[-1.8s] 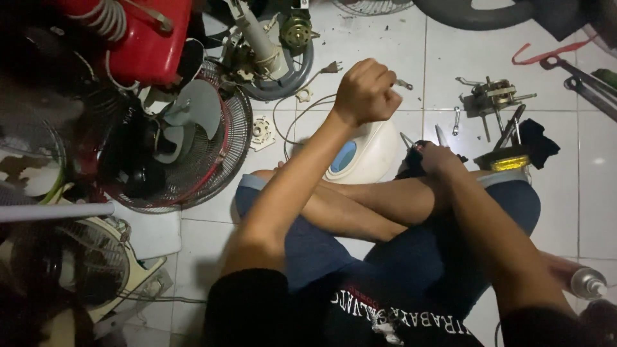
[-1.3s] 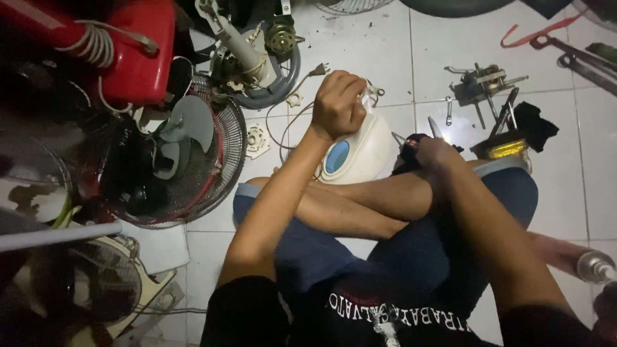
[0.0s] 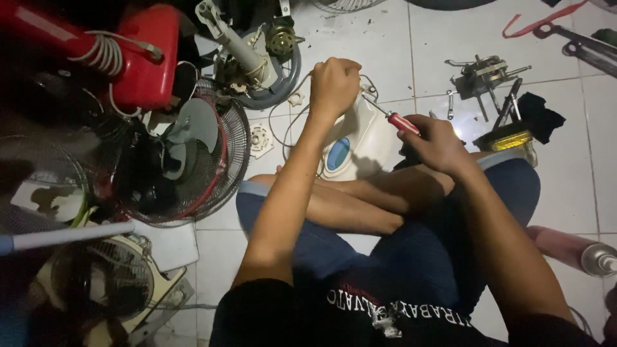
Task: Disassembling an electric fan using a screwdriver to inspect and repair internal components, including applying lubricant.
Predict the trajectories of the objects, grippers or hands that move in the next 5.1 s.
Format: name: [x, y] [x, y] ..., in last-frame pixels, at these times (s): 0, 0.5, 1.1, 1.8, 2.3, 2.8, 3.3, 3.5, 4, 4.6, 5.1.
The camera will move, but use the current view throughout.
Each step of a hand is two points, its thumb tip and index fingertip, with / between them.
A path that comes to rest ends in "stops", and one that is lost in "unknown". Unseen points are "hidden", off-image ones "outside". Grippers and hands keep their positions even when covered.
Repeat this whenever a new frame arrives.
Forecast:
white fan base with blue panel: [357, 140] [359, 148] [348, 154] [322, 142] [323, 145] [327, 149] [332, 146] [332, 146] [332, 146] [335, 147] [329, 148]
red-handled screwdriver: [397, 120] [430, 127] [425, 154] [428, 143] [399, 150] [399, 150] [399, 150] [424, 148] [425, 132] [302, 118] [232, 122]
small metal link arm: [370, 91] [370, 91] [370, 91] [370, 91] [374, 106] [361, 107] [346, 108] [346, 108] [346, 108] [346, 108] hidden
left hand: [350, 71]/[358, 71] [360, 76]/[368, 70] [355, 148]/[337, 80] [360, 120]/[350, 78] [363, 120]/[353, 75] [363, 124]/[355, 72] [282, 75]/[287, 73] [282, 82]/[301, 66] [302, 82]/[299, 63] [323, 135]/[317, 98] [316, 134]/[313, 96]
right hand: [405, 135]/[402, 125] [435, 141]/[439, 134] [436, 157]/[443, 154] [442, 152]/[453, 137] [395, 110]/[397, 96] [333, 129]/[330, 97] [431, 126]/[435, 119] [445, 154]/[449, 145] [441, 139]/[451, 130] [380, 96]/[385, 69] [301, 106]/[294, 82]

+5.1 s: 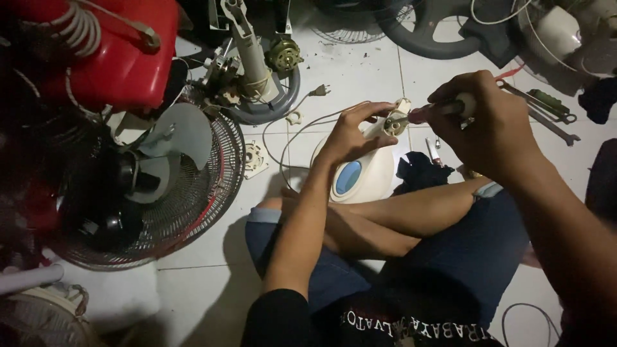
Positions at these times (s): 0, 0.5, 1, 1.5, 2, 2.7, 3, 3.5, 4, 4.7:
white fan base with blue panel: [362, 164] [363, 163] [364, 163] [365, 163] [371, 165] [375, 166] [375, 165] [373, 165] [375, 165] [368, 152]
red-handled screwdriver: [434, 111] [419, 109] [403, 111] [403, 111] [407, 111] [417, 116] [418, 116] [421, 115] [424, 114] hidden
left hand: [398, 144]/[394, 109] [389, 129]/[393, 113] [389, 132]/[392, 115] [391, 131]/[394, 114] [406, 141]/[404, 107] [423, 136]/[415, 91] [423, 136]/[415, 92] [418, 140]/[413, 95] [425, 139]/[418, 97] [408, 114]/[398, 79]
right hand: [429, 112]/[454, 86] [416, 107]/[433, 90] [413, 115]/[421, 93] [415, 109]/[425, 108] [433, 120]/[415, 108] [438, 125]/[441, 121] [456, 103]/[447, 100] [449, 126]/[453, 112] [448, 136]/[437, 127] [446, 102]/[433, 99]

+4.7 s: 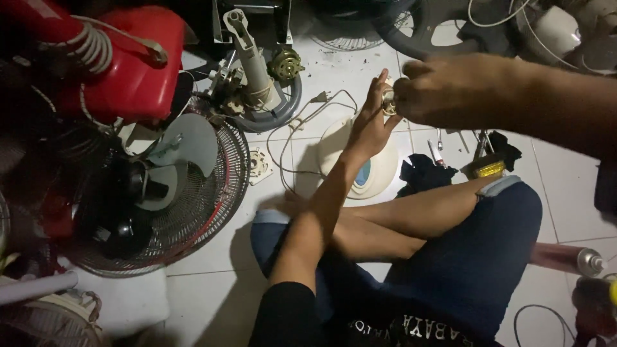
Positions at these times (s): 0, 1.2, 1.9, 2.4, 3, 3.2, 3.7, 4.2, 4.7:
left hand: [401, 115]/[390, 81] [395, 108]/[391, 89] stops
right hand: [437, 101]/[424, 99] [429, 89]/[415, 84] [446, 92]/[440, 88] [438, 81]/[405, 80] [414, 91]/[392, 71] [430, 92]/[406, 81] [430, 80]/[411, 78] [445, 85]/[410, 83] [437, 86]/[412, 81]

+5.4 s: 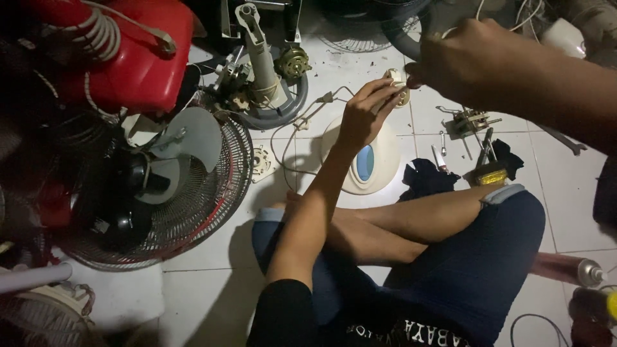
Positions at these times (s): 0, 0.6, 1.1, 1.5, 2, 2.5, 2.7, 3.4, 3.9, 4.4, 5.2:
right hand: [417, 81]/[424, 69] [447, 87]/[426, 82] [434, 83]/[402, 74] [427, 74]/[419, 65] [445, 75]/[421, 74] [439, 74]/[419, 74] [419, 75]/[423, 62] [415, 74]/[424, 56] [429, 72]/[421, 65] [454, 76]/[424, 72] [454, 78]/[423, 68]

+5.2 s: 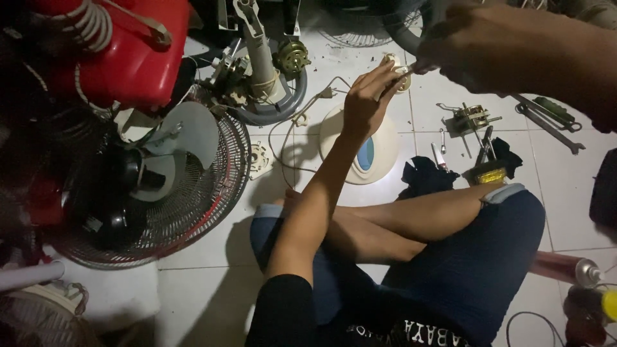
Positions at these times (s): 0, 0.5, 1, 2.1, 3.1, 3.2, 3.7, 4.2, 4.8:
red-handled screwdriver: [419, 67] [418, 69] [415, 69] [482, 60] [400, 177] [397, 177] [401, 177] [391, 179] [403, 156]
left hand: [399, 86]/[398, 73] [399, 85]/[398, 77] [397, 88]/[399, 75] [398, 88]/[401, 79] [365, 83]/[354, 89] [343, 82]/[335, 86] [296, 123]/[295, 121] [306, 123]/[305, 116] [312, 142]/[311, 144]
right hand: [460, 71]/[429, 61] [445, 67]/[425, 64] [424, 65]/[433, 50] [508, 78]/[479, 65] [406, 180]/[403, 174] [405, 178]/[402, 173] [405, 176]/[405, 174] [400, 175]/[399, 172] [430, 66]/[419, 58]

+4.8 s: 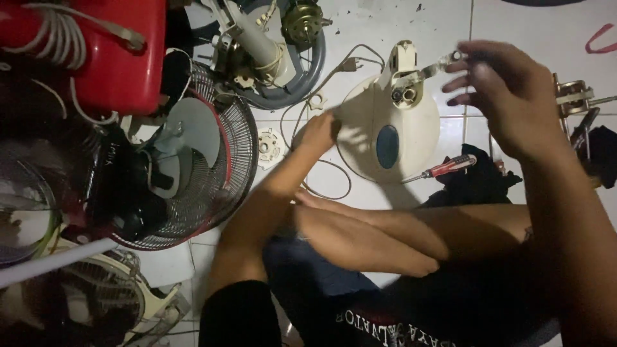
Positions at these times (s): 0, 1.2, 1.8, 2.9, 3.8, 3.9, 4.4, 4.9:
small metal link arm: [437, 67] [499, 159] [399, 190] [370, 163] stops
black cloth rag: [474, 180] [474, 180] [474, 180] [445, 175] [455, 174] [455, 173] [460, 166] [459, 165]
left hand: [333, 126]/[334, 125] [332, 158]/[323, 147] [396, 167]/[412, 159] [364, 148]/[384, 137] stops
right hand: [474, 71]/[462, 47] [522, 177]/[515, 166] [409, 197]/[404, 184] [450, 173]/[443, 167] [444, 193]/[448, 182] [449, 186]/[450, 182] [487, 136]/[487, 132] [466, 146]/[470, 140]

